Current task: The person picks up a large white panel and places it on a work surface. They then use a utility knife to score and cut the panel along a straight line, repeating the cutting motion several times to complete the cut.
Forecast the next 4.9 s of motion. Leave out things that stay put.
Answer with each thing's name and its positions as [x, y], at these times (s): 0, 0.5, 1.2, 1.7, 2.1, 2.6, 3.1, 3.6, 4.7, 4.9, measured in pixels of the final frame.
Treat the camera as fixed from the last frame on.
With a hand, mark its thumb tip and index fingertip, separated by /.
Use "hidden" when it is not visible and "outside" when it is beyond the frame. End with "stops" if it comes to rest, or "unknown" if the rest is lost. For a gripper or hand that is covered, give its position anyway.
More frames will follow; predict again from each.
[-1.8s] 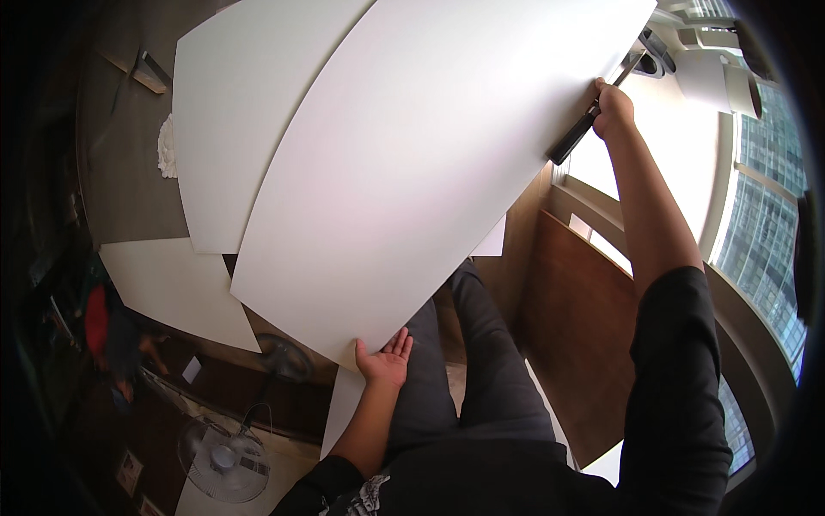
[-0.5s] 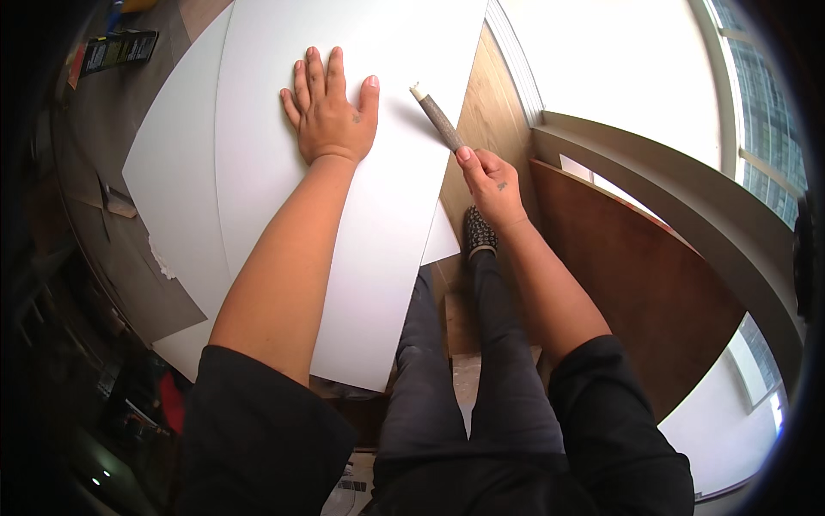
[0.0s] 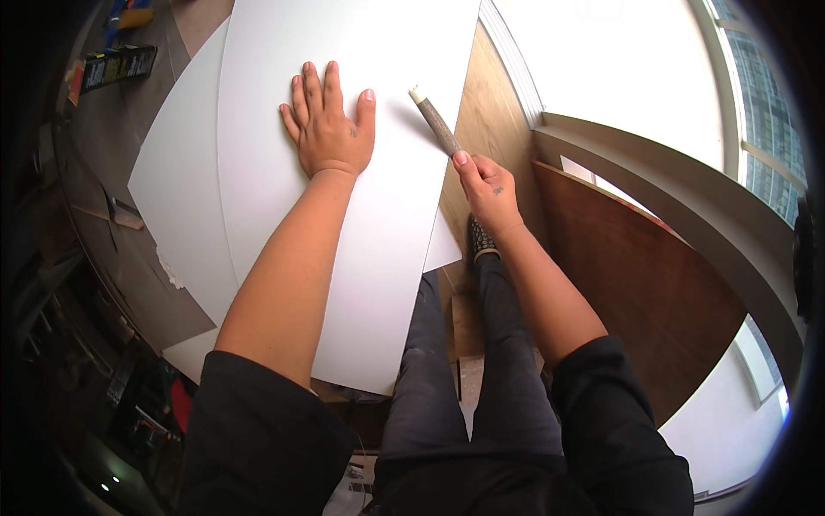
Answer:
metal file with black handle: [467, 166] [469, 180] [472, 114] [474, 97] [479, 67] [485, 45] [496, 16] outside [501, 24] outside
right hand: [458, 162]/[465, 191] [463, 161]/[465, 191] [468, 106]/[470, 140] [466, 90]/[464, 119] [473, 58]/[481, 93] [480, 34]/[488, 67] outside/[491, 29] outside outside/[490, 19] outside

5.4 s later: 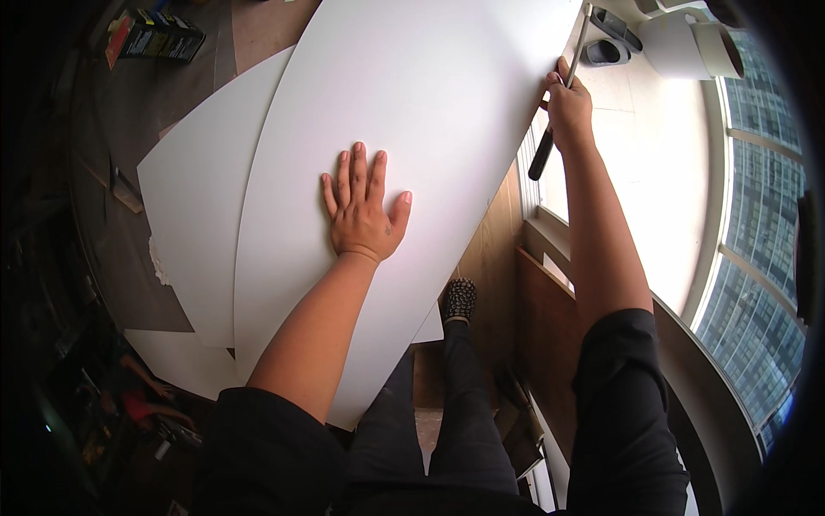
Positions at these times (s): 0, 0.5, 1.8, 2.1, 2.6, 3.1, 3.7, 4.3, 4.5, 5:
metal file with black handle: [563, 93] [516, 161] [460, 331] [457, 336] [458, 338] [457, 326] [460, 321] [467, 300] [465, 314] [464, 314]
right hand: [549, 73]/[554, 63] [501, 152]/[528, 127] [450, 330]/[459, 326] [447, 334]/[455, 333] [447, 328]/[456, 333] [448, 318]/[456, 328] [448, 318]/[458, 327] [458, 295]/[466, 307] [456, 309]/[463, 319] [457, 301]/[463, 309]

